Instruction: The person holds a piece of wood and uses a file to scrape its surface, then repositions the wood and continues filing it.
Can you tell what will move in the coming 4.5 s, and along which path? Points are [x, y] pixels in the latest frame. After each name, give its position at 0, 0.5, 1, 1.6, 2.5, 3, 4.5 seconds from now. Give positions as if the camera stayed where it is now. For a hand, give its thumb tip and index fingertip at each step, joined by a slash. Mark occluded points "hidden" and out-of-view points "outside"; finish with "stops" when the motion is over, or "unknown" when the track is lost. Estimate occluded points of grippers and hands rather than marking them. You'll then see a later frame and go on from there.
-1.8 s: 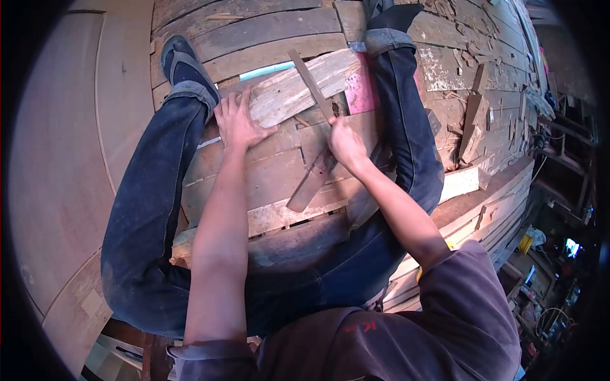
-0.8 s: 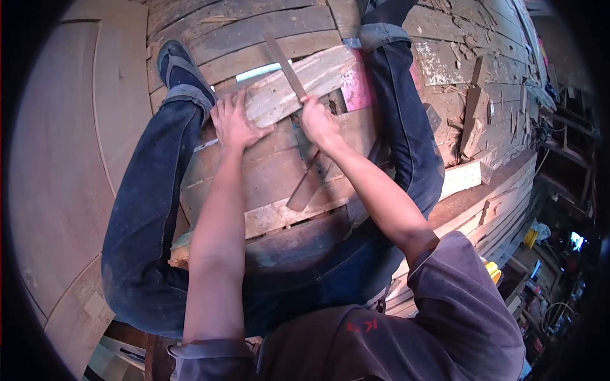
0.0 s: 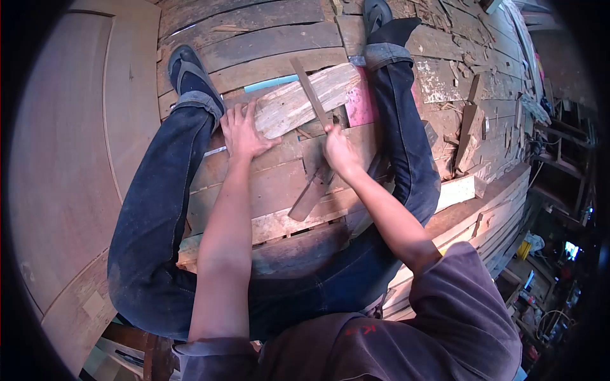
long metal file: [315, 101] [316, 93] [319, 92] [328, 118] [282, 142] [255, 158] [269, 135]
pale wooden plank: [295, 105] [295, 103] [296, 105] [299, 103] [306, 118] [306, 118] [319, 131]
left hand: [276, 139]/[254, 97] [274, 138]/[253, 97] [275, 139]/[254, 98] [276, 141]/[253, 100] [298, 150]/[302, 147] [270, 156]/[265, 164] [274, 153]/[264, 138]
right hand: [331, 130]/[335, 134] [332, 127]/[335, 126] [335, 126]/[340, 122] [340, 154]/[343, 155] [306, 188]/[307, 176] [330, 168]/[345, 150] [318, 152]/[346, 112]

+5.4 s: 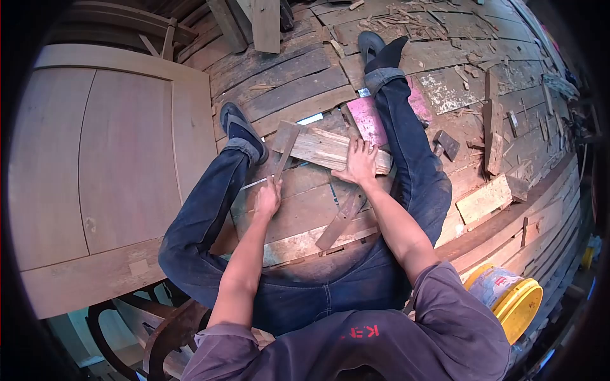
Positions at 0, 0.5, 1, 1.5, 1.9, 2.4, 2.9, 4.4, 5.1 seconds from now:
long metal file: [281, 164] [290, 163] [294, 159] [294, 162] [298, 166] [298, 165] [297, 166] [304, 164] [302, 168]
left hand: [280, 181]/[271, 181] [288, 182]/[277, 184] [290, 176]/[279, 180] [291, 181]/[280, 183] [294, 185]/[283, 185] [295, 182]/[284, 184] [294, 185]/[282, 186] [297, 193]/[290, 198] [293, 196]/[287, 200]

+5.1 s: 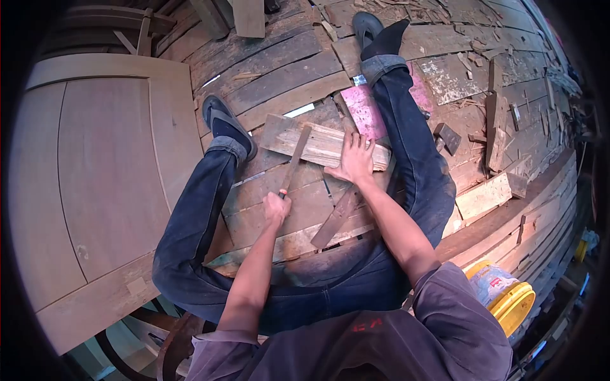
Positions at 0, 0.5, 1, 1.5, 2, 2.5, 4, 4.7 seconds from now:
long metal file: [294, 164] [292, 150] [290, 151] [287, 154] [291, 149] [300, 135] [300, 134] [306, 171]
left hand: [286, 195]/[279, 199] [287, 178]/[279, 183] [282, 176]/[275, 184] [283, 183]/[275, 188] [285, 177]/[278, 185] [295, 171]/[287, 178] [297, 163]/[289, 171] [303, 201]/[295, 206]

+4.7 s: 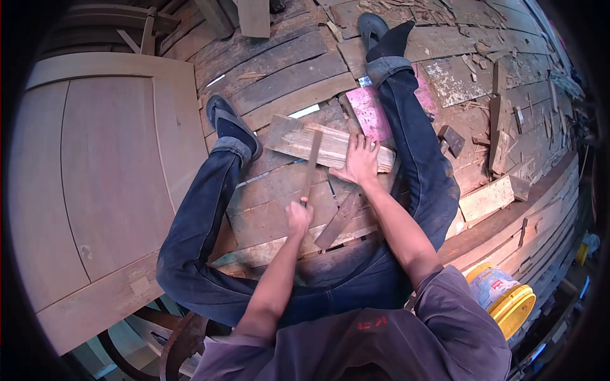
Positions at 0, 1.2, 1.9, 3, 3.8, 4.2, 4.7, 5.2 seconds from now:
long metal file: [311, 171] [295, 162] [290, 143] [281, 132] [283, 153] [288, 141] [289, 141] [290, 135]
left hand: [307, 202]/[299, 206] [285, 188]/[276, 192] [283, 172]/[276, 179] [276, 163]/[268, 167] [281, 187]/[273, 192] [285, 173]/[278, 177] [283, 172]/[276, 177] [286, 167]/[278, 169]

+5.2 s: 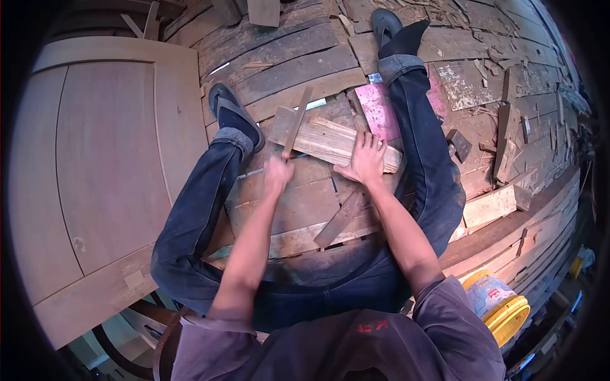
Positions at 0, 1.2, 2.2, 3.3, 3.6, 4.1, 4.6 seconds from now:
long metal file: [295, 129] [283, 144] [284, 146] [278, 134] [269, 140] [275, 141] [281, 141]
left hand: [288, 162]/[281, 163] [277, 178]/[270, 181] [276, 180]/[269, 183] [269, 160]/[261, 167] [267, 175]/[261, 181] [270, 174]/[264, 176] [275, 177]/[268, 180]

